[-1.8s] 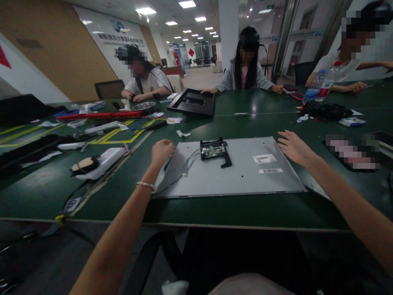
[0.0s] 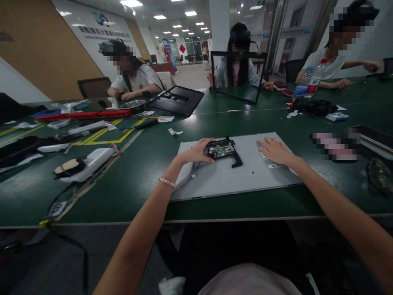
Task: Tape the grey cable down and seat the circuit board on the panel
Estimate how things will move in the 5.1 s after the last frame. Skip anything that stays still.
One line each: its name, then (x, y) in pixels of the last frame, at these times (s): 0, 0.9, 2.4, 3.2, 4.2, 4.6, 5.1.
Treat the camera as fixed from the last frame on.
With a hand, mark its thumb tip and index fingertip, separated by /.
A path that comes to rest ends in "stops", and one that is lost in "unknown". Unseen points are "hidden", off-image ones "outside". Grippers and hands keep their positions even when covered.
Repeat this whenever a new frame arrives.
circuit board in black bracket: (221, 150) (232, 155) (235, 157) stops
white tape strip: (179, 133) (179, 133) hidden (180, 130) hidden hidden (220, 140)
left hand: (214, 161)/(215, 139) (219, 167)/(221, 140) unknown
right hand: (261, 148)/(259, 141) (262, 148)/(260, 141) (267, 152)/(263, 144) (267, 152)/(263, 144) (257, 150)/(255, 141) (227, 144)/(220, 136) (225, 144)/(221, 140)

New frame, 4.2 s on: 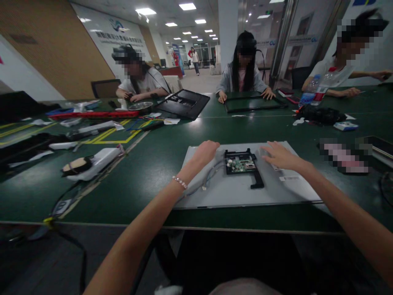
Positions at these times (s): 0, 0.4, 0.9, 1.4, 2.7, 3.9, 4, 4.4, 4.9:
white tape strip: hidden hidden hidden hidden (206, 150) (210, 153) (210, 153) (211, 155) (216, 163)
white tape strip: hidden hidden (226, 145) (250, 141) hidden (245, 150) (246, 150) (245, 150) hidden
left hand: (215, 148)/(217, 151) (219, 149)/(224, 147) (222, 149)/(227, 147) (214, 152)/(220, 151) (230, 172)/(234, 148) (207, 142)/(209, 138) (206, 146)/(207, 142) (206, 151)/(209, 149) (213, 158)/(213, 157)
right hand: (263, 157)/(261, 148) (232, 149)/(225, 141) (231, 150)/(227, 145) (252, 142)/(247, 143) unknown

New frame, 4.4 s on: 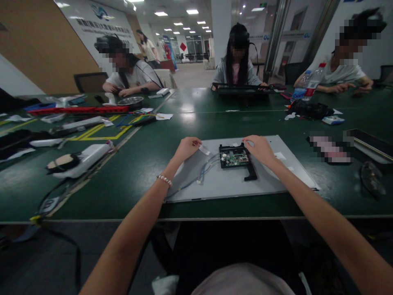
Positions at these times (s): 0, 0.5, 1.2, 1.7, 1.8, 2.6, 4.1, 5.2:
white tape strip: (204, 150) (209, 158) (209, 162) (210, 164) (210, 165) (210, 165) (210, 166) (207, 163)
left hand: (199, 146)/(202, 144) (206, 153)/(206, 152) (203, 157)/(205, 155) (208, 160)/(209, 160) (210, 162)/(209, 162) (211, 167)/(209, 162) (211, 164)/(209, 162) (209, 146)/(205, 148)
right hand: (246, 142)/(242, 143) (233, 151)/(226, 147) (218, 170)/(214, 173) (218, 170)/(213, 173) (217, 171)/(213, 173) (217, 175)/(212, 173) (218, 176)/(213, 176) (265, 150)/(265, 139)

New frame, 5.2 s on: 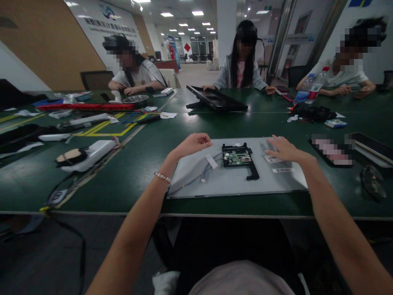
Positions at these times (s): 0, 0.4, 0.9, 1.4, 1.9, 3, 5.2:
grey metal display panel: (238, 166) (238, 166) (222, 164) (219, 162) (193, 158) hidden (184, 157)
circuit board in black bracket: (237, 157) (237, 157) (237, 157) (237, 157) (194, 151) (172, 141) (173, 141)
left hand: (212, 145)/(209, 147) (201, 134)/(197, 141) (182, 131)/(179, 137) (182, 131)/(180, 136) (197, 137)/(196, 137) (183, 145)/(179, 141) (168, 128)/(170, 128)
right hand: (267, 150)/(268, 139) (261, 154)/(264, 143) (250, 151)/(253, 143) (252, 169)/(245, 153) (221, 165)/(220, 150) unknown

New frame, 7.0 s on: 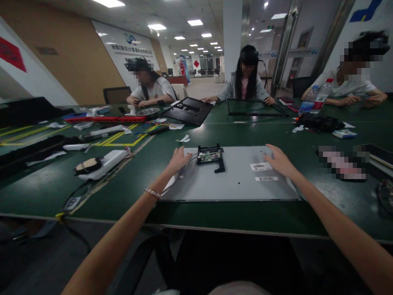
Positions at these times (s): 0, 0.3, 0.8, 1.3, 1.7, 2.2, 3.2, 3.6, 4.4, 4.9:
grey metal display panel: (227, 172) (241, 176) stops
circuit board in black bracket: (209, 156) (211, 155) (217, 156) (233, 162) (239, 165) stops
white tape strip: (185, 138) (185, 138) (185, 138) (185, 138) (185, 138) (186, 136) (187, 137) (200, 139) (215, 149) (235, 149)
left hand: (191, 154)/(184, 148) (208, 155)/(201, 141) (215, 165)/(213, 146) (231, 173)/(227, 149) (223, 162)/(220, 146) (187, 142)/(187, 139) (183, 140)/(184, 143) (195, 142)/(197, 143) (213, 151)/(215, 152) (234, 152)/(236, 152)
right hand: (264, 156)/(264, 145) (261, 163)/(261, 154) (266, 162)/(265, 154) (273, 163)/(272, 155) (264, 166)/(260, 157) (267, 168)/(263, 158) (268, 167)/(263, 158) (269, 167)/(264, 158) (267, 165)/(263, 155) (242, 150)/(240, 148)

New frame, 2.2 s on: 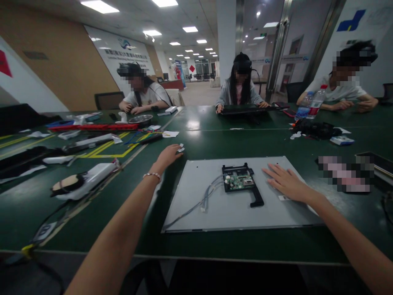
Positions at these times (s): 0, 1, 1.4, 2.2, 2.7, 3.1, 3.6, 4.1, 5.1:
white tape strip: (181, 147) (183, 147) (197, 151) (213, 162) (235, 163) (236, 164) (208, 167) stops
left hand: (183, 153)/(183, 149) (178, 151)/(180, 153) (191, 153)/(194, 154) (210, 165)/(213, 165) (234, 166)/(235, 166) (235, 167)/(236, 166) (233, 190)/(231, 161) stops
right hand: (269, 181)/(264, 170) (270, 180)/(264, 169) (271, 181)/(265, 170) (269, 178)/(264, 166) (243, 164)/(240, 162) (242, 166)/(241, 165) (251, 162)/(247, 162) (247, 167)/(245, 169) (247, 167)/(242, 167)

